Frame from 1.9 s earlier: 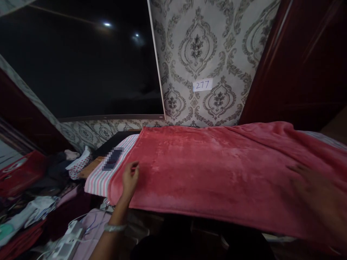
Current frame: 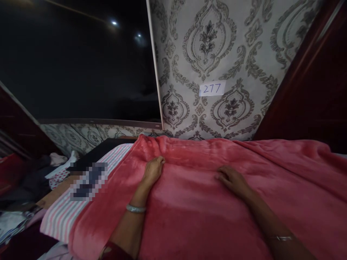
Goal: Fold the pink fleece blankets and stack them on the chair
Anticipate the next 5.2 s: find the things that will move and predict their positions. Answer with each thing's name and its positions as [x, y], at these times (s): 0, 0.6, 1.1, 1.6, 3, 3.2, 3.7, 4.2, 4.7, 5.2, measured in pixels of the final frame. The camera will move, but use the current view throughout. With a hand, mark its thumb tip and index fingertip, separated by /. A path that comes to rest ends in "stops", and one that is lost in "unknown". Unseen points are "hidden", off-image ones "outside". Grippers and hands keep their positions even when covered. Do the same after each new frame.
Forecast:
pink fleece blanket: [217, 196] [217, 199] [216, 201] [218, 205] [230, 202] [229, 206] [249, 224] [258, 228] [268, 198] hidden
left hand: [162, 162]/[164, 165] [152, 168]/[148, 166] [149, 172]/[149, 171] [146, 164]/[145, 166] [150, 165]/[145, 168] [147, 166]/[142, 169] [137, 205]/[134, 208] [123, 198]/[124, 199] [93, 144]/[97, 140] unknown
right hand: [216, 175]/[215, 174] [222, 174]/[223, 176] [222, 173]/[223, 176] [219, 174]/[222, 177] [244, 177]/[250, 181] [252, 172]/[257, 177] [304, 236]/[306, 240] [308, 237]/[303, 233] outside unknown

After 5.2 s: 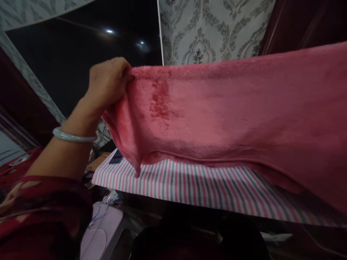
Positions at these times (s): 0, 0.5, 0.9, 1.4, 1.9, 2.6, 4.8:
pink fleece blanket: [233, 116] [223, 152] [213, 159] [212, 155] [216, 158] [218, 157] [226, 160]
left hand: [131, 74]/[127, 71] [163, 113]/[163, 114] [155, 136]/[156, 138] [151, 156]/[147, 159] [146, 162]/[143, 164] [145, 152]/[144, 151] [141, 161]/[138, 162]

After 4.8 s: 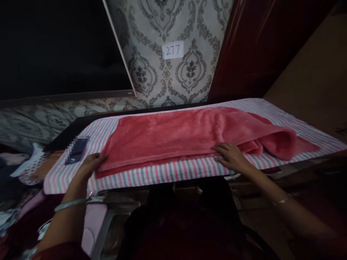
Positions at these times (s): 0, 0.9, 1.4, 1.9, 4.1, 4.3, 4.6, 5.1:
pink fleece blanket: [201, 135] [196, 136] [182, 140] [179, 142] [170, 126] [174, 123] [174, 124] [179, 122]
left hand: [107, 155]/[104, 158] [109, 165]/[105, 166] [113, 140]/[111, 141] unknown
right hand: [215, 156]/[211, 149] [228, 153]/[222, 150] [194, 133]/[192, 133] [176, 118]/[176, 117] [275, 136]/[273, 129] [288, 143]/[289, 137] [290, 139]/[288, 134] [267, 123]/[265, 126]

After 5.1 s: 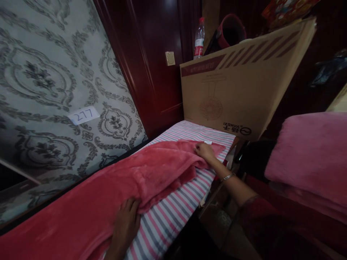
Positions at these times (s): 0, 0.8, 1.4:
pink fleece blanket: [119, 191] [116, 192] [106, 203]
right hand: [195, 147]/[195, 150] [191, 138]/[190, 140] [188, 149]/[184, 158]

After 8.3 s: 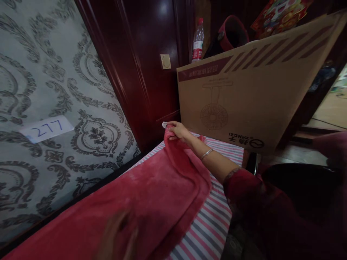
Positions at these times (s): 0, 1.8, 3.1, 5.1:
pink fleece blanket: [149, 202] [173, 173] [154, 206] [147, 202]
right hand: [166, 128]/[166, 124] [230, 142]/[226, 140] [224, 132]/[223, 131] unknown

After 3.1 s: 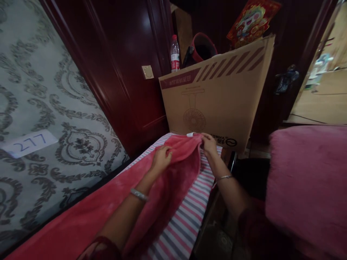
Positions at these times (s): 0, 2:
pink fleece blanket: [136, 209] [126, 206]
left hand: [170, 153]/[173, 149] [157, 208]/[162, 204]

